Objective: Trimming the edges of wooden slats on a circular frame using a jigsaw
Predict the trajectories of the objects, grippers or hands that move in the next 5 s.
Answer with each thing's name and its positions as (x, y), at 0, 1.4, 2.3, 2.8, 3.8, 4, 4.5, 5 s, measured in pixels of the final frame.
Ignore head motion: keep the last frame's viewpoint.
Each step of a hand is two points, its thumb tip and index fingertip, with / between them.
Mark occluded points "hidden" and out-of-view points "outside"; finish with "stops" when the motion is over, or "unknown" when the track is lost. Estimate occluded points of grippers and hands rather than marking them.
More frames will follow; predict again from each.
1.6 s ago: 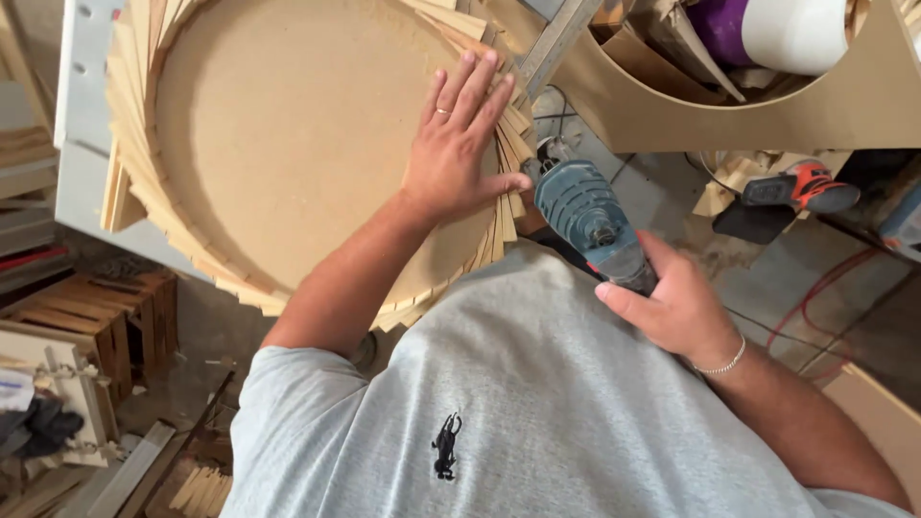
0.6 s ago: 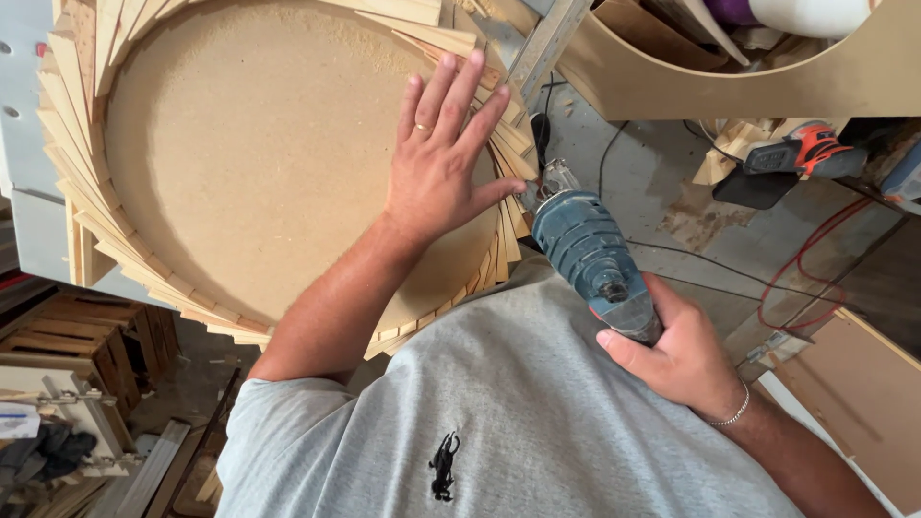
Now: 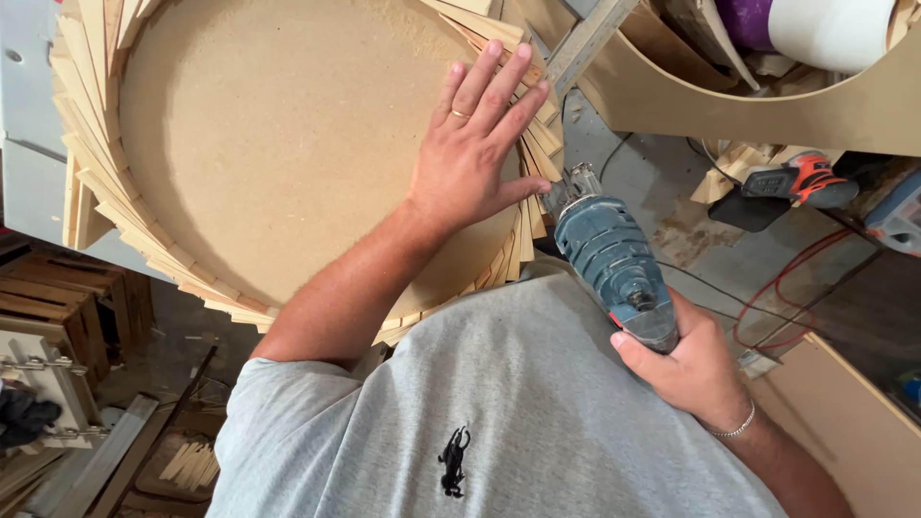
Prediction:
blue jigsaw: (610, 259) (613, 255) (613, 253) (614, 249) (615, 245) stops
left hand: (555, 192)/(546, 84) (549, 187)/(543, 84) (554, 177)/(541, 86) (553, 174)/(542, 85) (534, 178)/(542, 88) stops
right hand: (620, 337)/(623, 313) (625, 333)/(628, 315) (626, 329)/(639, 313) (628, 326)/(638, 306) (634, 322)/(638, 302) (635, 322)/(643, 303) (634, 322)/(644, 302) (638, 318)/(639, 291)

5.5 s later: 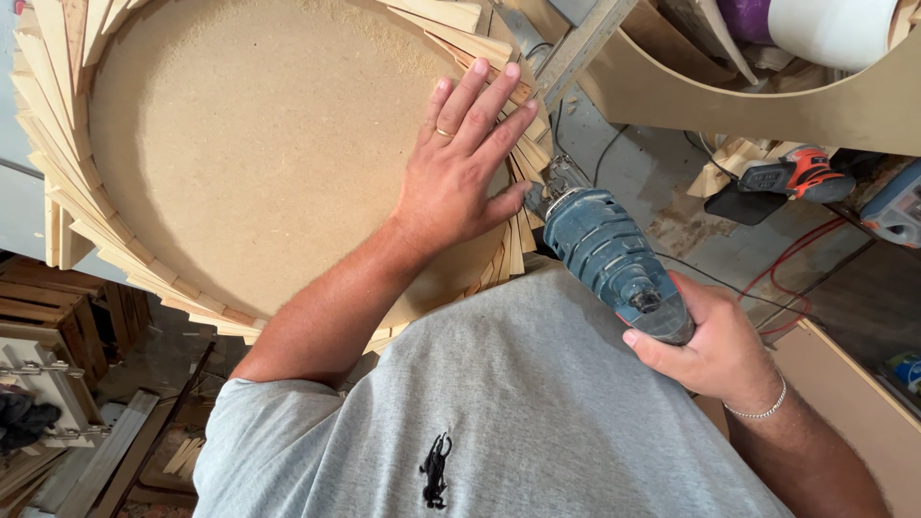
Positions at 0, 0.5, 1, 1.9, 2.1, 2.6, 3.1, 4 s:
blue jigsaw: (610, 255) (609, 254) (609, 254) (605, 254) (605, 254) (646, 274) (670, 271) (713, 291)
circular frame with wooden slats: (281, 151) (279, 151) (280, 151) (278, 151) (277, 152) (284, 145) (348, 162) (381, 245)
left hand: (522, 190)/(534, 107) (520, 190)/(534, 106) (521, 189)/(535, 106) (521, 186)/(536, 106) (521, 183)/(535, 107) (530, 182)/(537, 100) (572, 226)/(544, 187) (616, 340)/(580, 311)
right hand: (632, 335)/(633, 309) (632, 334)/(632, 311) (630, 335)/(632, 315) (625, 337)/(628, 313) (625, 334)/(628, 311) (658, 354)/(662, 333) (669, 334)/(672, 314) (711, 352)/(713, 313)

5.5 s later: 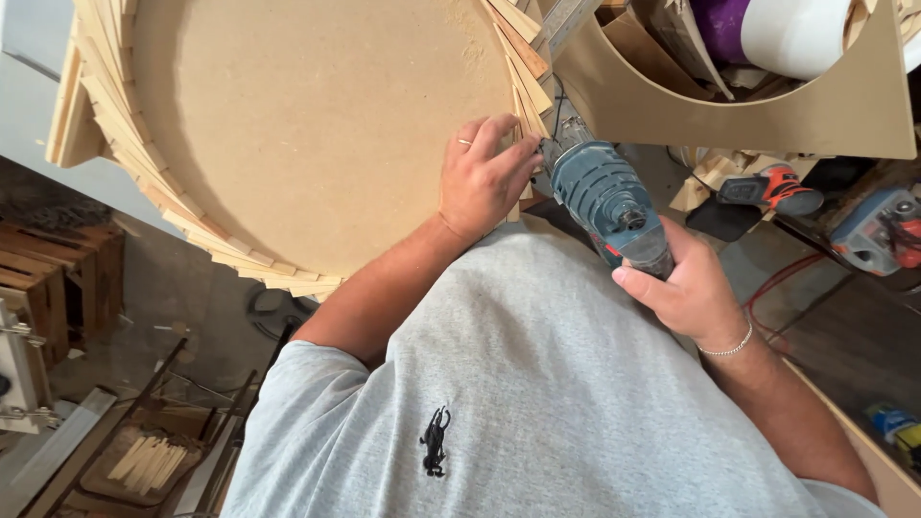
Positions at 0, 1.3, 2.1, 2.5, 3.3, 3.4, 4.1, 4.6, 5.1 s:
circular frame with wooden slats: (309, 94) (299, 63) (316, 72) (314, 74) (306, 64) (304, 62) (302, 61) stops
left hand: (537, 154)/(535, 141) (540, 139)/(534, 137) (530, 147)/(519, 23) (529, 146)/(518, 23) (534, 138)/(517, 25) (531, 138)/(517, 25) stops
right hand: (617, 268)/(628, 253) (605, 273)/(620, 252) (607, 276)/(606, 250) (607, 273)/(606, 255) (609, 272)/(610, 254) (610, 272)/(610, 254) (613, 267)/(622, 255) (616, 265)/(626, 251) (616, 260)/(624, 244)

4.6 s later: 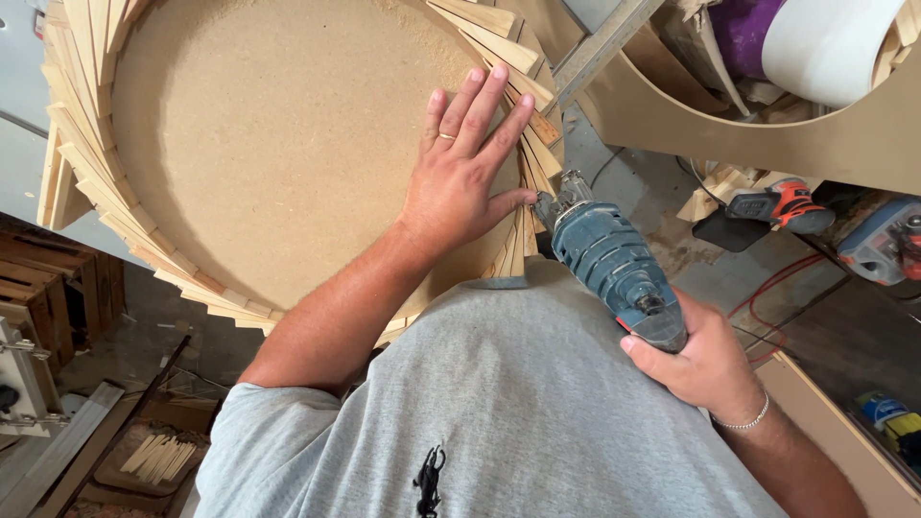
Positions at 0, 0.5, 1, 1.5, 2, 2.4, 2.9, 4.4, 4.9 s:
blue jigsaw: (612, 263) (612, 260) (611, 258) (623, 268) (658, 276) (649, 283) (625, 287) (590, 282) (589, 283)
circular frame with wooden slats: (301, 138) (298, 139) (297, 139) (304, 138) (333, 148) (344, 143) (316, 142) hidden hidden
left hand: (541, 201)/(530, 102) (537, 200)/(529, 101) (534, 197)/(529, 100) (534, 203)/(530, 100) (556, 204)/(520, 156) (541, 222)/(524, 162) (550, 243)/(518, 173) unknown
right hand: (628, 340)/(638, 325) (628, 338)/(636, 319) (627, 336)/(637, 312) (638, 343)/(639, 307) (660, 343)/(668, 329) (654, 354)/(657, 327) (637, 361)/(641, 331) (593, 361)/(598, 337) (593, 360)/(598, 338)

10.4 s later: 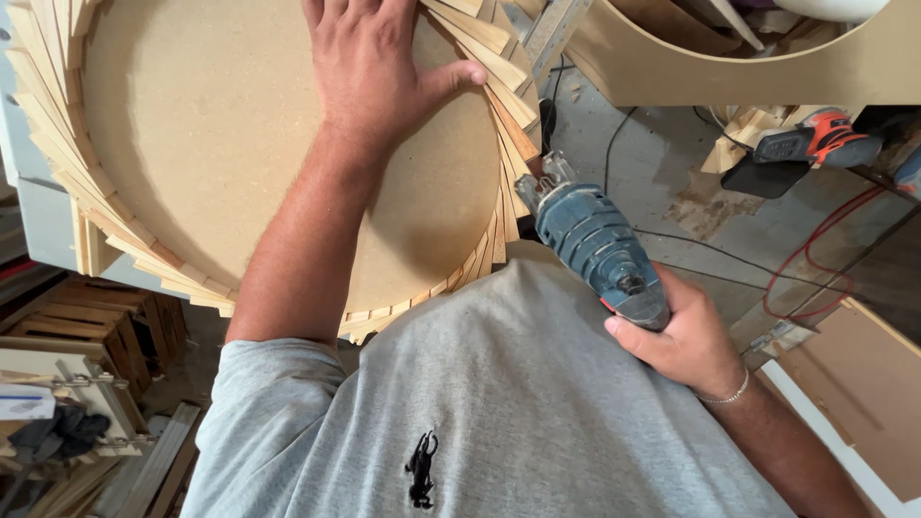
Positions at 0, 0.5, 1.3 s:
blue jigsaw: (594, 242) (655, 243) (708, 240)
circular frame with wooden slats: hidden (359, 129) (392, 157)
right hand: (612, 323)/(615, 295) (652, 312)/(651, 284) (706, 298)/(699, 268)

